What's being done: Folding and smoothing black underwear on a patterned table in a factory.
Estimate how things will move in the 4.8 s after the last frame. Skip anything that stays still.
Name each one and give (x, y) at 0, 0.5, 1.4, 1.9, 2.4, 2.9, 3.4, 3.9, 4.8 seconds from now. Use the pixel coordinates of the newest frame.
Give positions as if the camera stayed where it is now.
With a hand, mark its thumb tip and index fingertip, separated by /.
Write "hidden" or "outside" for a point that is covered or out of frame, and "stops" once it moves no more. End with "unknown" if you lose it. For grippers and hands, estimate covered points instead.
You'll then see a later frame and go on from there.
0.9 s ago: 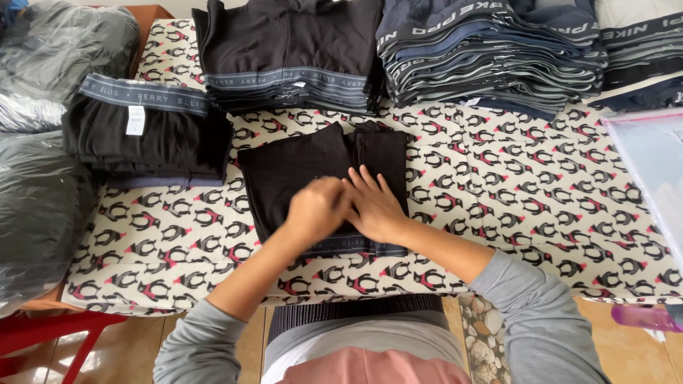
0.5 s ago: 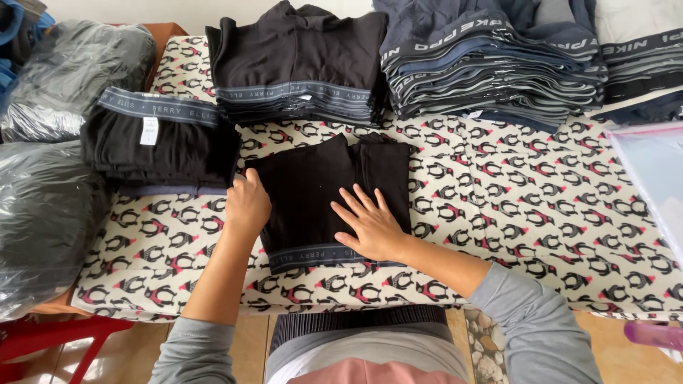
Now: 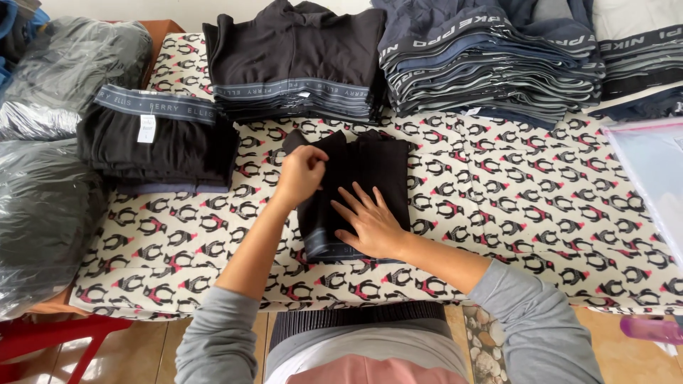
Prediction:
left hand: (322, 165)/(326, 160) (347, 174)/(351, 170) (388, 236)/(370, 196) (389, 239)/(372, 197) (387, 242)/(372, 199) (385, 244)/(373, 201) (386, 243)/(373, 202) stops
right hand: (335, 233)/(333, 206) (350, 242)/(344, 237) (369, 150)/(369, 139) (339, 140)/(346, 135) (334, 144)/(333, 141) (313, 174)/(307, 149) (305, 149)/(301, 139) (306, 134)/(311, 129) (379, 151)/(377, 138)

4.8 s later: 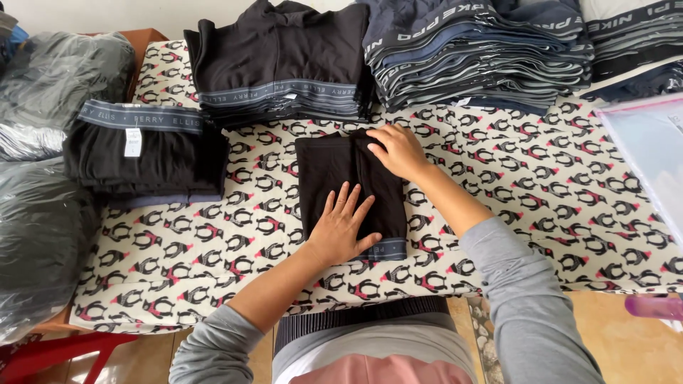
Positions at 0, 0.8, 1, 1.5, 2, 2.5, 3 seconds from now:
left hand: (382, 238)/(372, 198) (381, 242)/(377, 205) (381, 242)/(376, 205) (359, 226)/(369, 211) (345, 259)/(355, 240) (346, 261)/(355, 241) (334, 269)/(350, 245)
right hand: (370, 146)/(367, 134) (371, 189)/(369, 171) (372, 210)/(370, 185) (374, 225)/(371, 207) (370, 258)/(381, 246) (373, 266)/(379, 243) (395, 266)/(377, 245)

